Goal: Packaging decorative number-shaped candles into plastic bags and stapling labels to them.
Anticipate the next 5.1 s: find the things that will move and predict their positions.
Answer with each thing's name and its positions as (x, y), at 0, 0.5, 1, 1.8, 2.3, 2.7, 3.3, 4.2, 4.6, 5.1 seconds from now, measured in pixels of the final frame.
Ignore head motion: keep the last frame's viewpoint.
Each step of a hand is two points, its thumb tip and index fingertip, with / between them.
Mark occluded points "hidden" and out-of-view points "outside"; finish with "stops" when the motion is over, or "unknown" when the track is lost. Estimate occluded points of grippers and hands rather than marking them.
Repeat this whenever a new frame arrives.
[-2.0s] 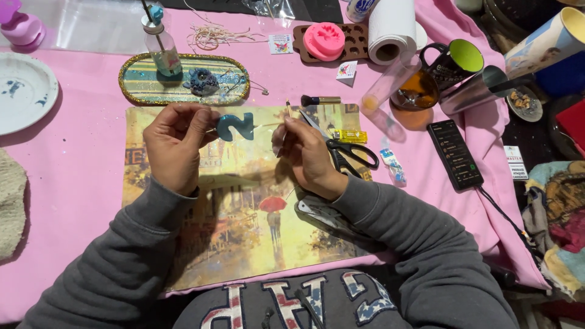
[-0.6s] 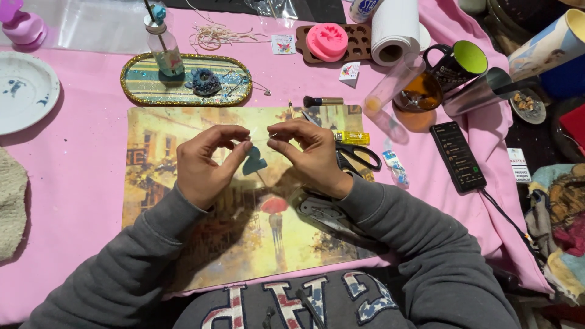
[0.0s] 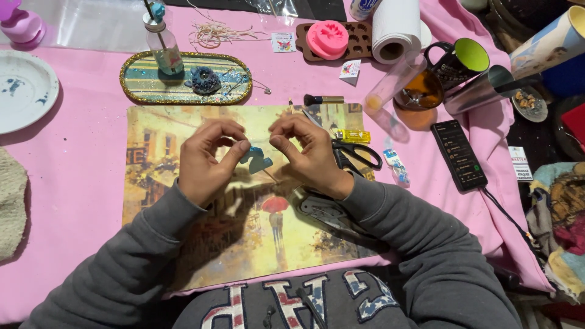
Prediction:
blue number 2 candle in clear plastic bag: (257, 160) (257, 157) (258, 154) (256, 158) (244, 157) (247, 159) (253, 166) (259, 170) (259, 173) (265, 179)
small folded printed label: (283, 43) (283, 43) (283, 43) (283, 43) (278, 40) (290, 35) (264, 134) (270, 143) (272, 146) (275, 150)
left hand: (248, 140)/(245, 139) (243, 137)/(240, 128) (251, 145)/(245, 133) (251, 136)/(247, 137) (235, 134)/(232, 133) (240, 138)/(234, 137) (250, 139)/(246, 141) (254, 144)/(252, 146) (253, 146)/(252, 146) (255, 149)/(255, 151)
right hand: (270, 138)/(270, 136) (275, 139)/(274, 139) (271, 140)/(272, 128) (273, 139)/(272, 141) (286, 44)/(275, 19) (289, 39)/(297, 19) (269, 135)/(272, 115) (273, 144)/(267, 137) (271, 151)/(262, 140) (278, 155)/(264, 143)

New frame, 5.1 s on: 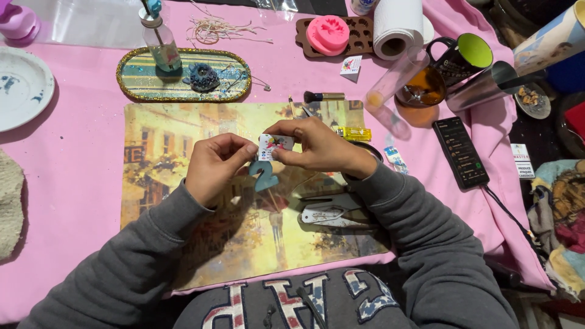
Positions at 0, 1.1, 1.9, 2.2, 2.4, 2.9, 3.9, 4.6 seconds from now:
blue number 2 candle in clear plastic bag: (264, 176) (267, 179) (264, 170) (262, 168) (262, 165) (262, 162) (265, 166) (260, 165)
small folded printed label: (274, 147) (271, 146) (265, 139) (263, 137) (261, 135) (259, 132) (264, 137) (263, 137)
left hand: (255, 146)/(254, 148) (264, 156)/(264, 157) (258, 150)/(257, 151) (251, 147)/(253, 147) (249, 146)/(252, 145) (246, 144)/(248, 144) (251, 150)/(251, 144) (249, 145)/(251, 142)
right hand: (277, 152)/(264, 140) (271, 149)/(260, 131) (281, 151)/(274, 124) (281, 149)/(276, 127) (280, 145)/(277, 124) (279, 143)/(280, 120) (272, 137)/(268, 122) (361, 232)/(345, 184)

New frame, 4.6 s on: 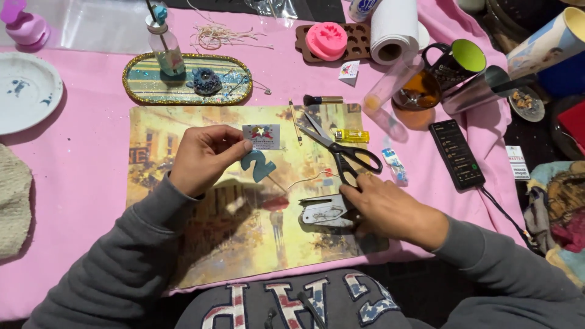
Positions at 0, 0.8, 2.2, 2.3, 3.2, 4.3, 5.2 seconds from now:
blue number 2 candle in clear plastic bag: (259, 165) (258, 177) (270, 175) (271, 176) (272, 178) (240, 184) (233, 180)
small folded printed label: (261, 137) (267, 151) (283, 149) (283, 150) (283, 153) (257, 159) (249, 156)
grey metal plier stapler: (334, 212) (343, 186) (304, 151) (305, 151) (304, 154) (330, 130) (306, 164)
left hand: (248, 146)/(250, 142) (251, 155)/(253, 151) (266, 156)/(268, 154) (266, 156)/(269, 154) (264, 159)/(269, 157) (239, 161)/(239, 162) (294, 195)/(283, 151)
right hand: (359, 231)/(343, 184) (363, 203)/(350, 173) (313, 119)/(307, 115) (311, 121)/(308, 116) (325, 121)/(318, 119) (343, 143)/(329, 129) (289, 189)/(289, 185)

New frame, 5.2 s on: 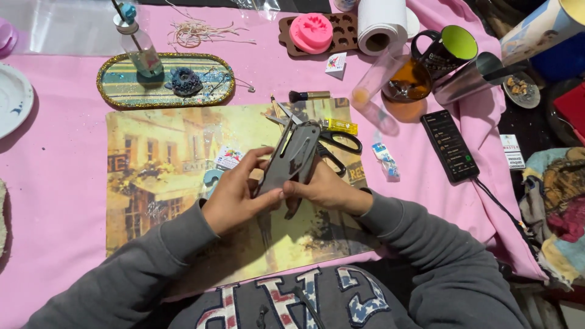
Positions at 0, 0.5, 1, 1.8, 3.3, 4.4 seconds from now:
grey metal plier stapler: (291, 163) (276, 167) (247, 149) (319, 207) (269, 181) (298, 198)
left hand: (281, 194)/(269, 149) (264, 193)/(254, 175) (259, 193)/(256, 173) (280, 232)/(289, 206) (248, 172)/(247, 163) (296, 302)/(286, 296)
right hand: (275, 188)/(275, 184) (310, 175)/(304, 132) (342, 104)/(338, 97) (386, 187)/(398, 180) (300, 165)/(301, 145) (326, 177)/(320, 148)

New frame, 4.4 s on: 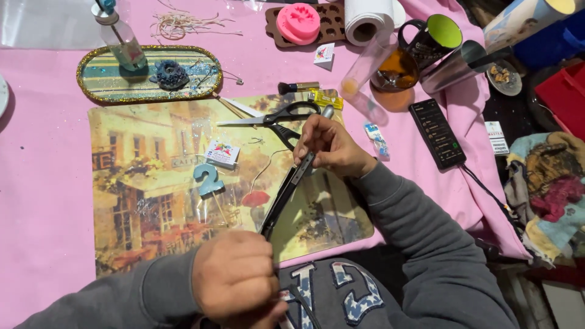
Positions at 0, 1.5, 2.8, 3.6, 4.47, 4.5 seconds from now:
grey metal plier stapler: (287, 190) (292, 186) (317, 155) (293, 173) (291, 181) (289, 179)
left hand: (287, 295)/(277, 289) (323, 312)/(298, 288) (305, 244)/(284, 181) (294, 195)/(285, 180) (296, 219)/(270, 185) (293, 213)/(266, 177)
right hand: (315, 167)/(309, 138) (311, 146)/(310, 128) (286, 218)/(286, 207) (320, 159)/(318, 137) (337, 164)/(329, 145) (335, 166)/(330, 152)

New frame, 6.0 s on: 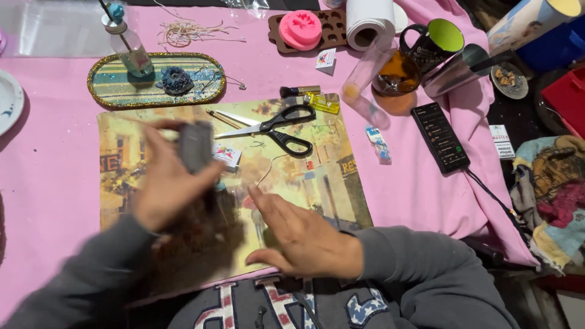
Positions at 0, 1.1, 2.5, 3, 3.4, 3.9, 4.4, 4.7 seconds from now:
blue number 2 candle in clear plastic bag: (219, 185) (219, 185) (206, 164) (224, 161) (218, 147) outside outside outside
small folded printed label: (227, 156) (227, 156) (240, 141) (242, 133) (239, 117) outside (239, 5) (239, 5)
grey metal plier stapler: (196, 151) (51, 146) stops
left hand: (214, 163)/(170, 122) (214, 171)/(184, 153) (224, 156)/(189, 125) (237, 169)/(220, 150) (238, 166)/(225, 145) (235, 165)/(232, 149) (224, 153)/(230, 159) (216, 152)/(203, 180)
right hand: (250, 255)/(256, 185) (254, 182)/(254, 171) (238, 136)/(237, 133) (243, 130)/(246, 124) (236, 118)/(235, 106) outside outside (281, 120)/(303, 129)

